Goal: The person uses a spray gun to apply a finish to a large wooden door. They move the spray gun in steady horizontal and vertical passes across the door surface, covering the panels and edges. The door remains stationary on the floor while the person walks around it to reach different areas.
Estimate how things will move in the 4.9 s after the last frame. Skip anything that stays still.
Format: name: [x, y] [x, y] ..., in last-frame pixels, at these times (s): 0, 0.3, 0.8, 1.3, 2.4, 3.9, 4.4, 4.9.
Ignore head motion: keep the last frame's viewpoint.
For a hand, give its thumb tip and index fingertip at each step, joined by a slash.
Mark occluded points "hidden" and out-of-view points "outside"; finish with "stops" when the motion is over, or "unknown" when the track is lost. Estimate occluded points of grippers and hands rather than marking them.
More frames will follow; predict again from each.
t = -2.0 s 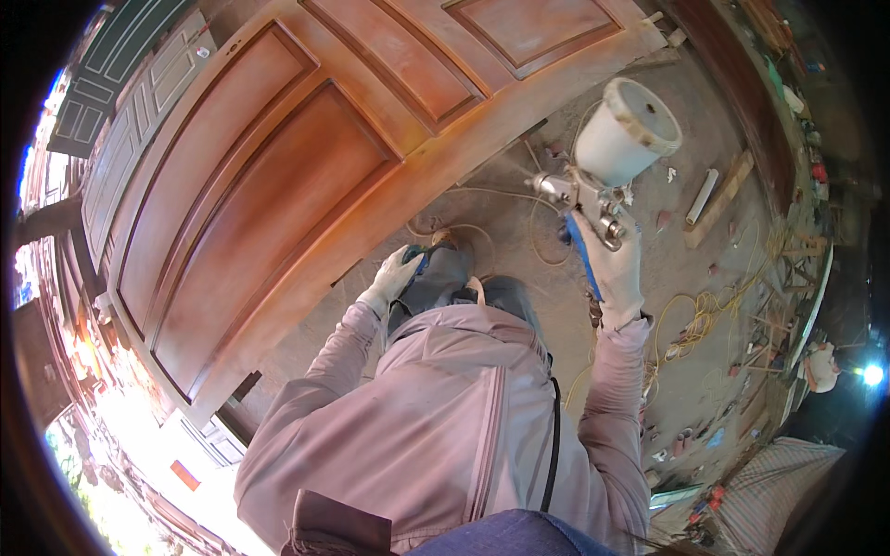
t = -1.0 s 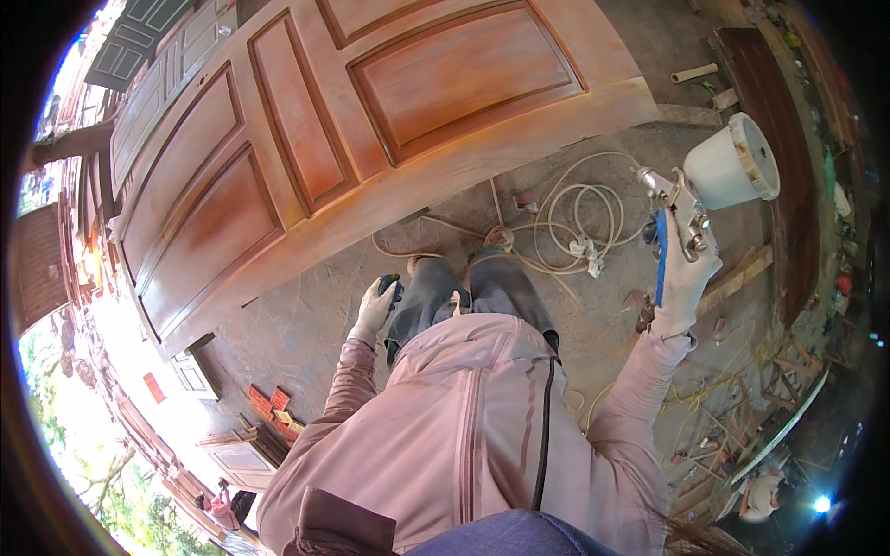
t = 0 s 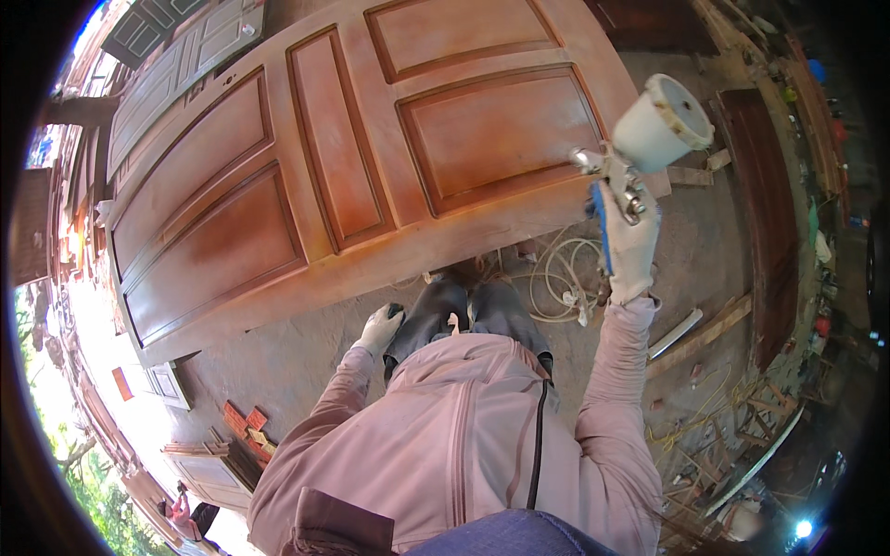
spray gun with white paint cup: [630, 156] [570, 123] [686, 122] [605, 73] [555, 47] outside outside outside
beige air hose: [563, 275] [563, 275] [563, 275] [563, 275] [563, 275] [512, 220] [447, 216] [462, 232]
left hand: [402, 313]/[399, 308] [385, 319]/[389, 317] [399, 317]/[403, 315] [407, 319]/[409, 318] [563, 256]/[547, 215] [449, 327]/[445, 329] [419, 333]/[423, 325] [400, 351]/[397, 342]
right hand: [604, 185]/[605, 172] [552, 159]/[547, 144] [660, 138]/[663, 133] [591, 103]/[584, 97] [538, 74]/[535, 68] outside [348, 4]/[346, 4] outside

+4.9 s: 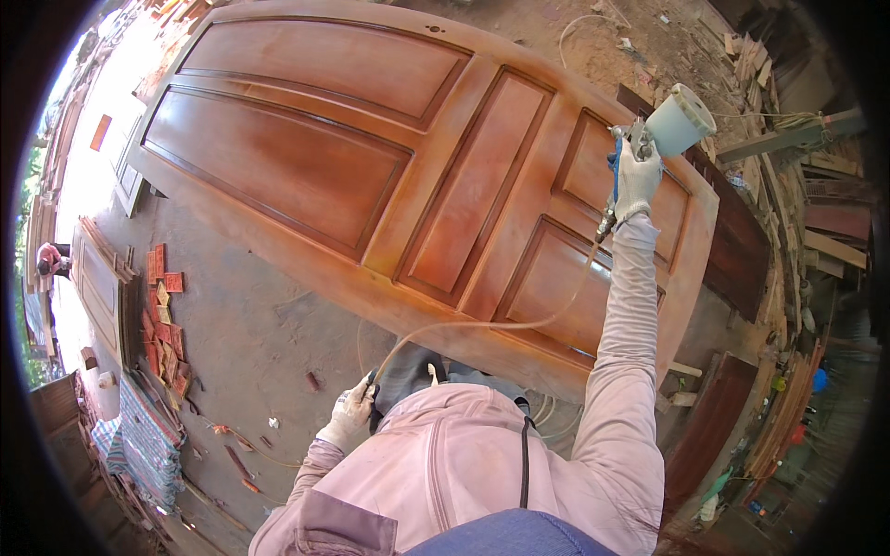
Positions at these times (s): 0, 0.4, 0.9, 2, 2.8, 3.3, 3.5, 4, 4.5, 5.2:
spray gun with white paint cup: [656, 136] [625, 83] [608, 169] [635, 94] [641, 297] [668, 309] [651, 319] [660, 327] [559, 411] [500, 479]
beige air hose: [480, 325] [478, 292] [526, 350] [518, 316] [534, 385] [533, 378] [510, 370] [497, 370] [453, 399] [402, 424]
left hand: [373, 387]/[374, 376] [380, 379]/[383, 361] [403, 405]/[405, 392] [409, 385]/[415, 369] [417, 402]/[423, 392] [416, 401]/[421, 388] [412, 398]/[413, 384] [414, 389]/[417, 374] [401, 404]/[403, 394] [453, 445]/[471, 450]
right hand: [623, 136]/[625, 134] [595, 95]/[594, 89] [590, 208]/[587, 188] [607, 117]/[611, 109] [616, 349]/[621, 309] [631, 343]/[640, 317] [618, 359]/[625, 327] [618, 368]/[631, 343] [518, 445]/[535, 425] [458, 500]/[479, 491]

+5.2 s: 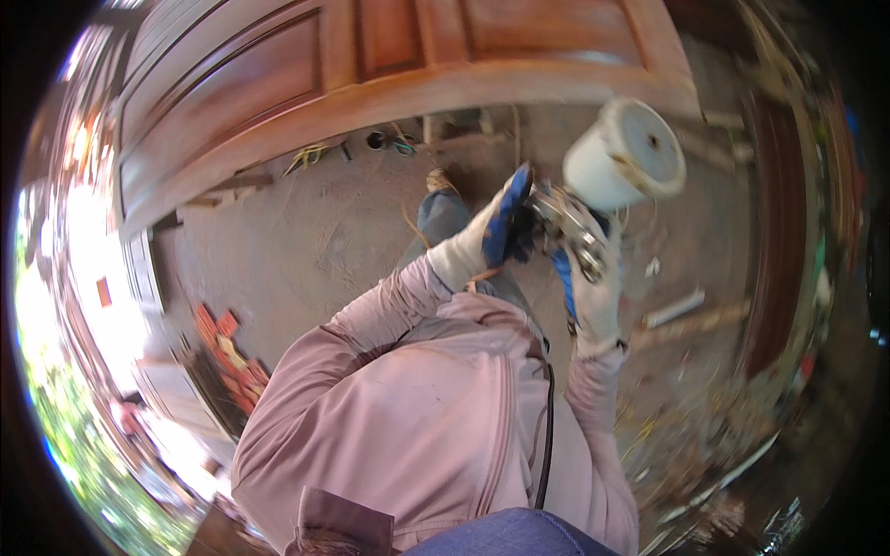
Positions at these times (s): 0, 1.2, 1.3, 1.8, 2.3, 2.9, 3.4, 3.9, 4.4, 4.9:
spray gun with white paint cup: [595, 188] [685, 322] [702, 328] [753, 298] [797, 142] [736, 2] outside outside outside hidden
beige air hose: [484, 275] [593, 203] [593, 203] [593, 203] [593, 203] [662, 130] [684, 113] [676, 115] [686, 84] [674, 47]
left hand: [517, 184]/[545, 191] [649, 284]/[647, 305] [672, 290]/[669, 310] [728, 290]/[727, 283] [784, 157]/[777, 146] [718, 144]/[704, 138] [726, 135]/[712, 142] [719, 125]/[705, 132] [709, 83]/[695, 91] [693, 36]/[684, 44]
right hand: [565, 241]/[578, 205] [659, 365]/[675, 362] [679, 371]/[693, 368] [745, 328]/[751, 324] [789, 168]/[788, 150] [753, 39]/[738, 24] [728, 0]/outside [742, 26]/[731, 22] outside outside

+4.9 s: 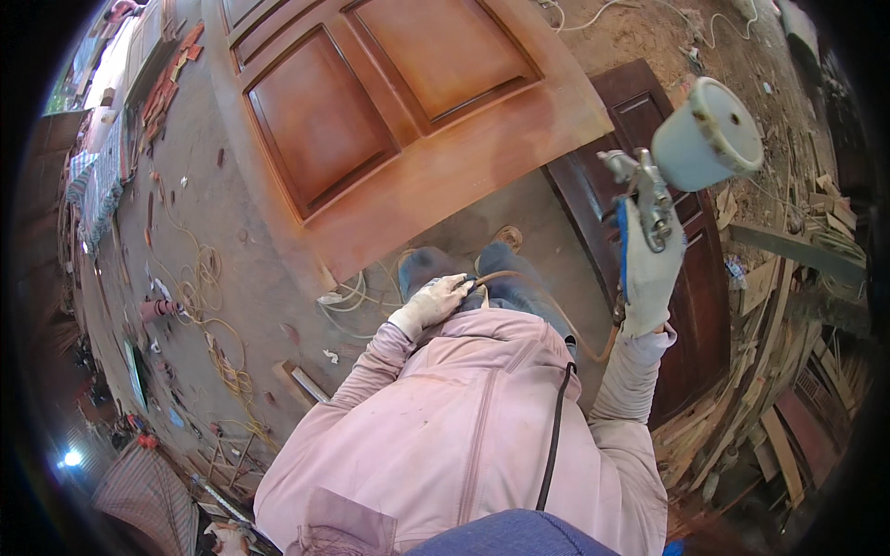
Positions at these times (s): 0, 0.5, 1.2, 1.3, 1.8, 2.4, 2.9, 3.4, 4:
spray gun with white paint cup: [673, 167] [731, 105] outside outside outside outside outside outside outside
beige air hose: [545, 296] [592, 258] [661, 140] [661, 116] [598, 49] [562, 56] [558, 47] [566, 46] [549, 62]
left hand: [468, 287]/[464, 281] [530, 244]/[525, 241] [626, 146]/[615, 151] [633, 131]/[623, 137] [609, 56]/[604, 64] [606, 70]/[597, 82] [588, 47]/[580, 60] [587, 50]/[579, 59] [591, 76]/[581, 83]
right hand: [627, 202]/[634, 181] [708, 137]/[709, 123] [696, 3]/outside outside outside outside outside outside outside

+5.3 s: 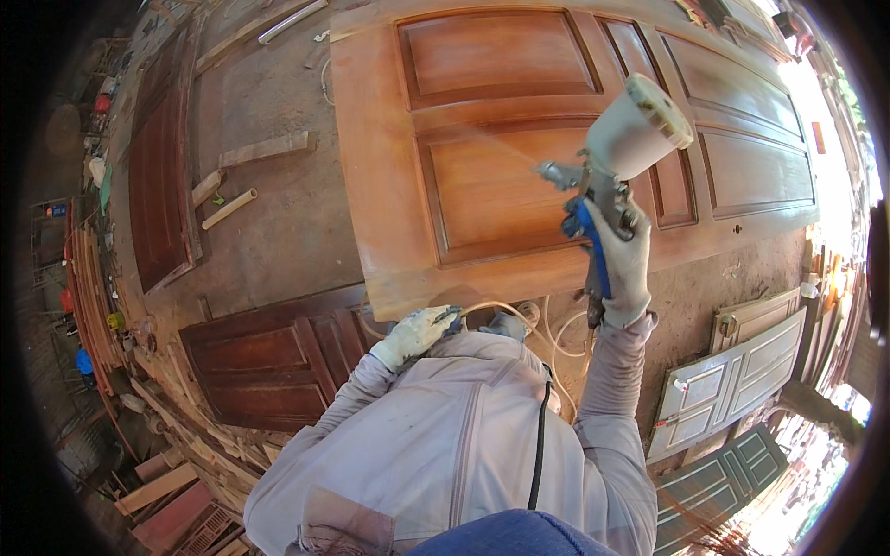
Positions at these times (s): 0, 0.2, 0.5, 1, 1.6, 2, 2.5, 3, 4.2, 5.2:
spray gun with white paint cup: [615, 161] [668, 154] [715, 176] [585, 131] [679, 114] outside [639, 20] [597, 6] outside [673, 220]
beige air hose: [509, 309] [510, 308] [517, 306] [510, 309] [526, 304] [490, 300] [567, 281] [569, 279] [581, 252] [614, 344]
left hand: [451, 321]/[450, 311] [450, 323]/[453, 312] [453, 323]/[452, 313] [450, 326]/[454, 317] [467, 315]/[466, 310] [437, 328]/[437, 320] [443, 323]/[445, 320] [447, 326]/[449, 316] [462, 319]/[463, 311] [548, 382]/[545, 366]
right hand: [585, 202]/[582, 192] [635, 181]/[634, 170] [681, 183]/[690, 162] [556, 170]/[554, 162] [644, 133]/[650, 114] [481, 16]/[479, 12] [610, 25]/[611, 23] [581, 22]/[581, 15] [533, 3]/[533, 0] [664, 273]/[657, 250]

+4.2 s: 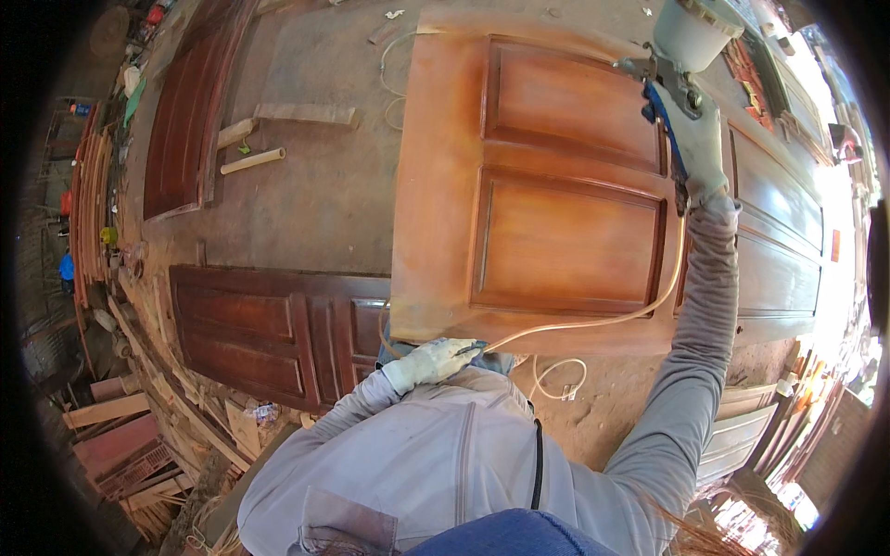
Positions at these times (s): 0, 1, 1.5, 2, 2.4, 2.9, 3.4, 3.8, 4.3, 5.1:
spray gun with white paint cup: [677, 63] [699, 337] [687, 376] [728, 457] [721, 450] [786, 343] [786, 310] [797, 270] [787, 141] [802, 163]
beige air hose: [601, 322] [604, 409] [609, 405] [610, 464] [621, 466] [692, 398] [714, 377] [728, 343] [745, 294] [760, 299]
left hand: [476, 356]/[476, 345] [537, 430]/[536, 413] [546, 414]/[546, 399] [560, 442]/[564, 427] [588, 448]/[587, 436] [651, 401]/[649, 391] [679, 384]/[674, 377] [692, 370]/[686, 362] [695, 366]/[695, 352] [710, 346]/[704, 333]
right hand: [652, 88]/[650, 82] [675, 375]/[676, 354] [665, 416]/[666, 389] [701, 467]/[705, 458] [693, 470]/[703, 453] [760, 368]/[768, 344] [773, 345]/[771, 327] [792, 303]/[786, 287] [782, 160]/[773, 149] [796, 183]/[790, 177]

